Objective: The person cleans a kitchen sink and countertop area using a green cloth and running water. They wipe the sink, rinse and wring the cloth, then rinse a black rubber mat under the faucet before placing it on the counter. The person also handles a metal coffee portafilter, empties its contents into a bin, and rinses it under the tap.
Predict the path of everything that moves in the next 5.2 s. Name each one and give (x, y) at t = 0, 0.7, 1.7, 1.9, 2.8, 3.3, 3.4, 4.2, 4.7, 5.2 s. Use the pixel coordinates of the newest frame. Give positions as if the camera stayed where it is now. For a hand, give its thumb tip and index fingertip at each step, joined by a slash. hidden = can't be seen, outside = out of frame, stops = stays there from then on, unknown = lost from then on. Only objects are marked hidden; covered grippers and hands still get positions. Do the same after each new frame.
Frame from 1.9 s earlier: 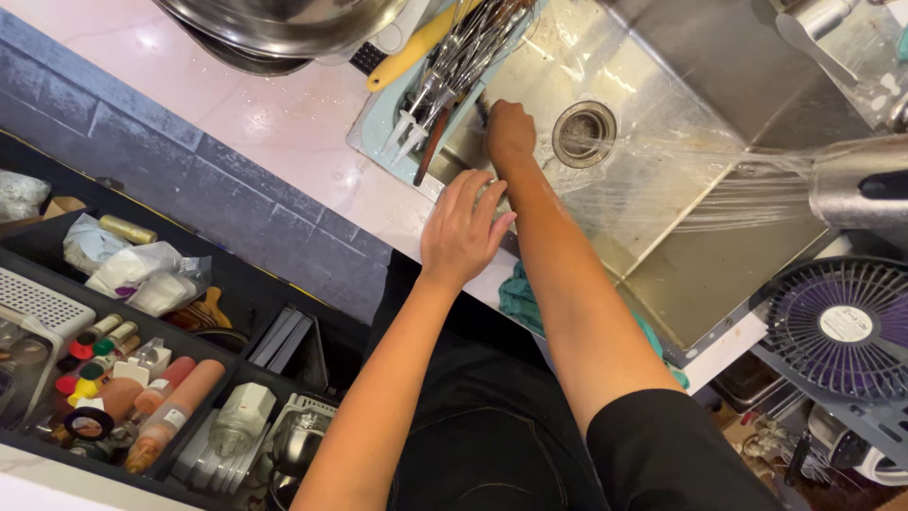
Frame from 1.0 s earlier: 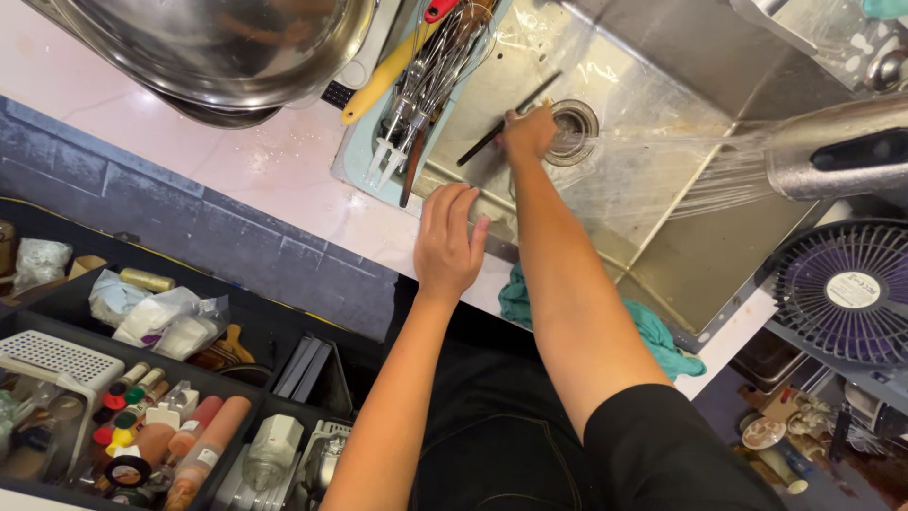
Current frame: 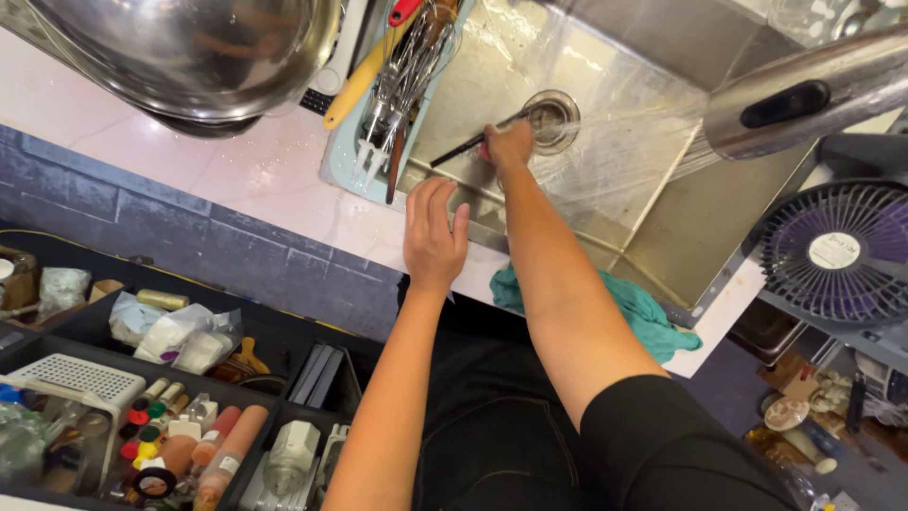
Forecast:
black drinking straw: (482, 138) (481, 120) (481, 120) (481, 120) (481, 120) (509, 108) (521, 120) (620, 362) outside hidden
dark gray cabinet door: hidden hidden hidden hidden hidden hidden hidden (426, 271) (319, 270) (305, 282)
left hand: (465, 207)/(451, 186) (470, 208)/(457, 186) (475, 209)/(462, 189) (476, 210)/(463, 190) (476, 208)/(460, 190) (474, 213)/(462, 198) (468, 222)/(460, 208) (470, 330)/(466, 298) (359, 376)/(349, 357) (348, 375)/(333, 361)
right hand: (486, 130)/(488, 144) (514, 168)/(497, 157) (526, 162)/(515, 136) (527, 156)/(526, 137) outside (498, 133)/(484, 118) (507, 141)/(502, 132) (665, 225)/(671, 221) (590, 335)/(583, 351) (396, 299)/(387, 283)

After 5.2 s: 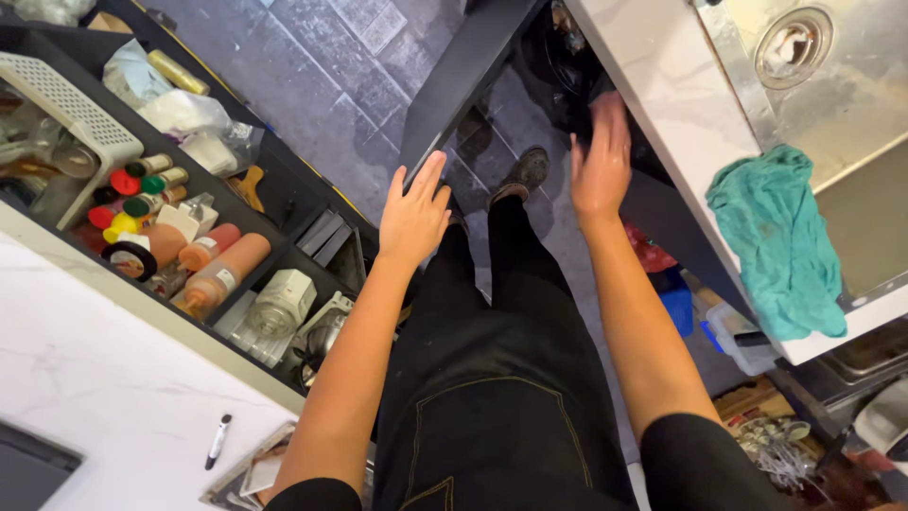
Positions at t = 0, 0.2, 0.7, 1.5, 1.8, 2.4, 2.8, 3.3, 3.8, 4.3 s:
round metal sink strainer: (792, 47) (792, 47) (792, 47) (792, 47) (794, 45) (843, 136) (583, 95) hidden hidden hidden
dark gray cabinet door: (461, 78) (474, 68) (469, 112) (487, 112) (484, 104) (505, 77) (462, 59) (456, 53) (452, 57) (459, 55)
left hand: (449, 213)/(442, 189) (456, 216)/(450, 193) (474, 216)/(465, 199) (494, 222)/(488, 203) (480, 216)/(471, 199) (460, 177)/(465, 134) (409, 159)/(433, 108) (392, 147)/(424, 97) stops
right hand: (577, 141)/(593, 111) (556, 168)/(561, 140) (811, 65)/(837, 64) (784, 62)/(833, 42) (785, 66)/(794, 77) (826, 161)/(814, 186) (595, 106)/(592, 120) (604, 27)/(604, 35) (605, 35)/(606, 39) (633, 36)/(637, 34)

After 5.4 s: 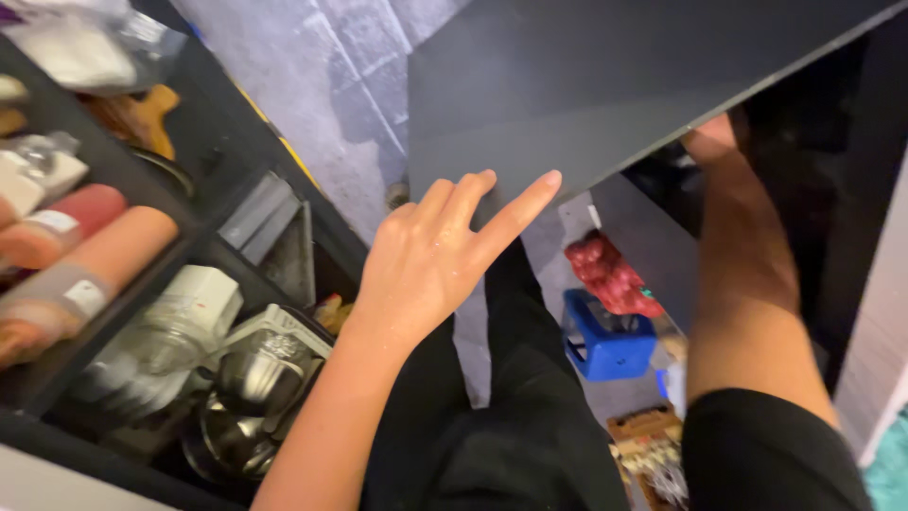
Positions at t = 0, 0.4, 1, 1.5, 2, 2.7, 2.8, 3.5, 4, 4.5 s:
green cloth: (891, 466) (891, 466) (891, 466) (891, 466) (891, 466) (891, 466) (891, 466) (891, 466) (891, 466) outside
round metal sink strainer: hidden (748, 101) outside outside stops
dark gray cabinet door: (603, 78) (556, 88) (632, 165) stops
left hand: (460, 215)/(545, 164) (473, 234)/(551, 181) (648, 415)/(662, 346) outside outside outside outside outside outside outside
right hand: (671, 88)/(669, 66) (745, 107)/(729, 120) outside outside outside outside outside outside outside (887, 507)/outside

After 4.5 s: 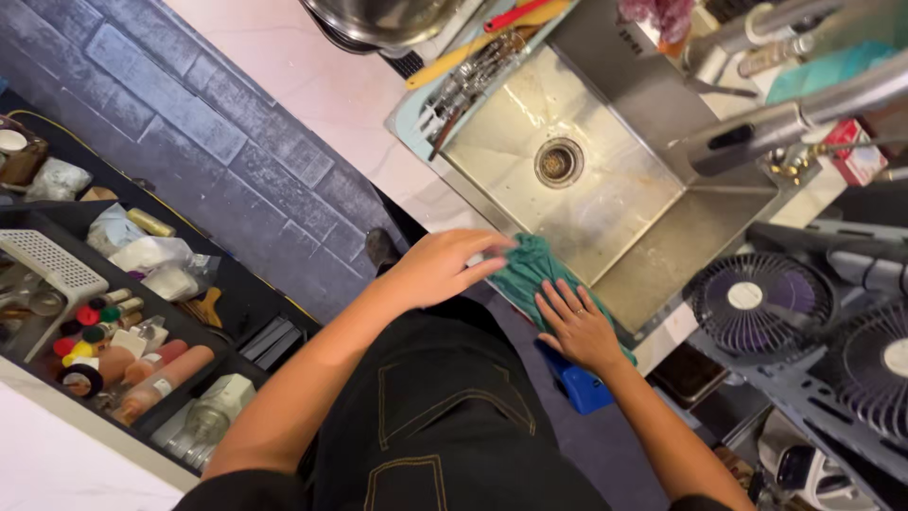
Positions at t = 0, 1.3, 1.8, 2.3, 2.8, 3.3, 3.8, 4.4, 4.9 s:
green cloth: (550, 288) outside outside outside outside (140, 59) (320, 206) (485, 271) (562, 246)
left hand: (494, 269)/(504, 251) (37, 123)/(53, 92) outside outside outside (91, 1)/(122, 5) (277, 232)/(349, 193) (504, 275)/(530, 311) (574, 204)/(606, 215)
right hand: (542, 336)/(537, 296) outside outside outside outside (158, 86)/(193, 74) (295, 215)/(340, 184) (487, 263)/(531, 247) (550, 214)/(558, 222)

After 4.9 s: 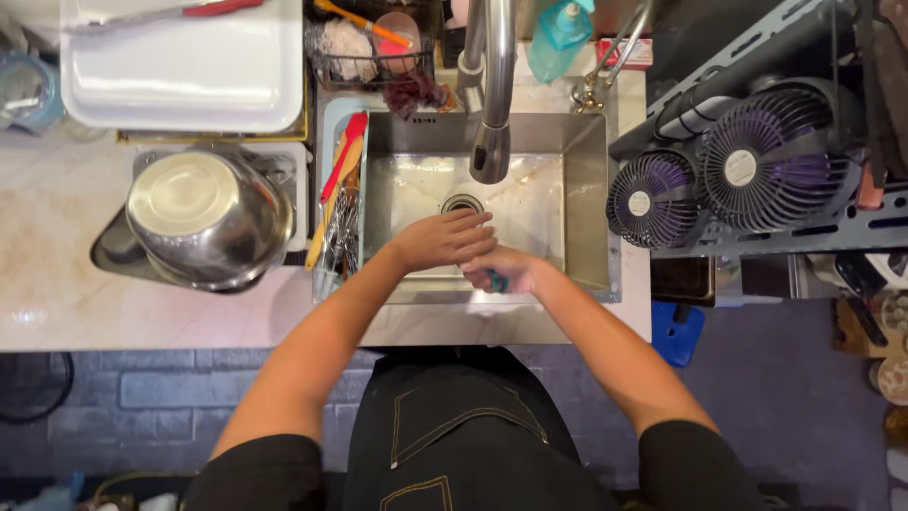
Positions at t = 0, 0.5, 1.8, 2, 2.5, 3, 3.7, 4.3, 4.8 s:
green cloth: (492, 277) (478, 235) (478, 221) (475, 221) (457, 204) (472, 198) (491, 199) (491, 213) (480, 227)
left hand: (464, 250)/(490, 239) (466, 234)/(466, 231) (472, 229)/(471, 228) (485, 239)/(472, 236) (454, 203)/(453, 208) (454, 192)/(454, 188) (469, 174)/(462, 182) (474, 176)/(473, 170) (462, 165)/(456, 141)
right hand: (464, 265)/(474, 264) (475, 240)/(483, 235) (487, 214)/(490, 211) (485, 207)/(484, 203) (473, 145)/(472, 132) (484, 169)/(474, 174) (512, 195)/(507, 190) (508, 197)/(510, 194) (477, 192)/(479, 195)

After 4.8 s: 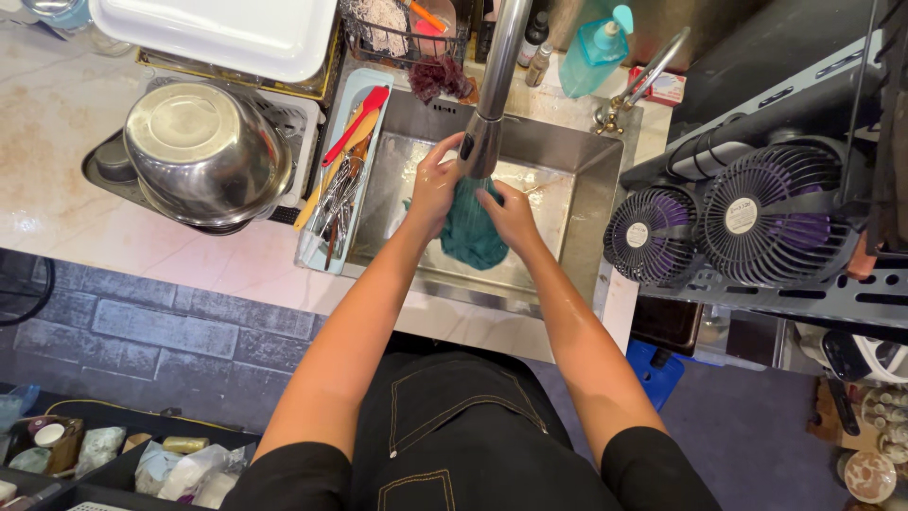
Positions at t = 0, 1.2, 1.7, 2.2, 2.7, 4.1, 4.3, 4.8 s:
green cloth: (472, 227) (470, 206) (439, 214) (485, 237) (496, 248) (477, 229) (494, 242) (475, 224)
left hand: (466, 161)/(466, 137) (469, 181)/(471, 155) (384, 209)/(382, 187) (478, 247)/(470, 210) (510, 278)/(526, 269) (472, 227)/(482, 193) (460, 254)/(487, 239) (458, 234)/(458, 234)
right hand: (478, 193)/(479, 197) (550, 114)/(530, 102) (483, 223)/(478, 209) (492, 229)/(478, 210) (527, 242)/(491, 236) (478, 251)/(476, 230) (491, 254)/(485, 254) (461, 250)/(468, 245)

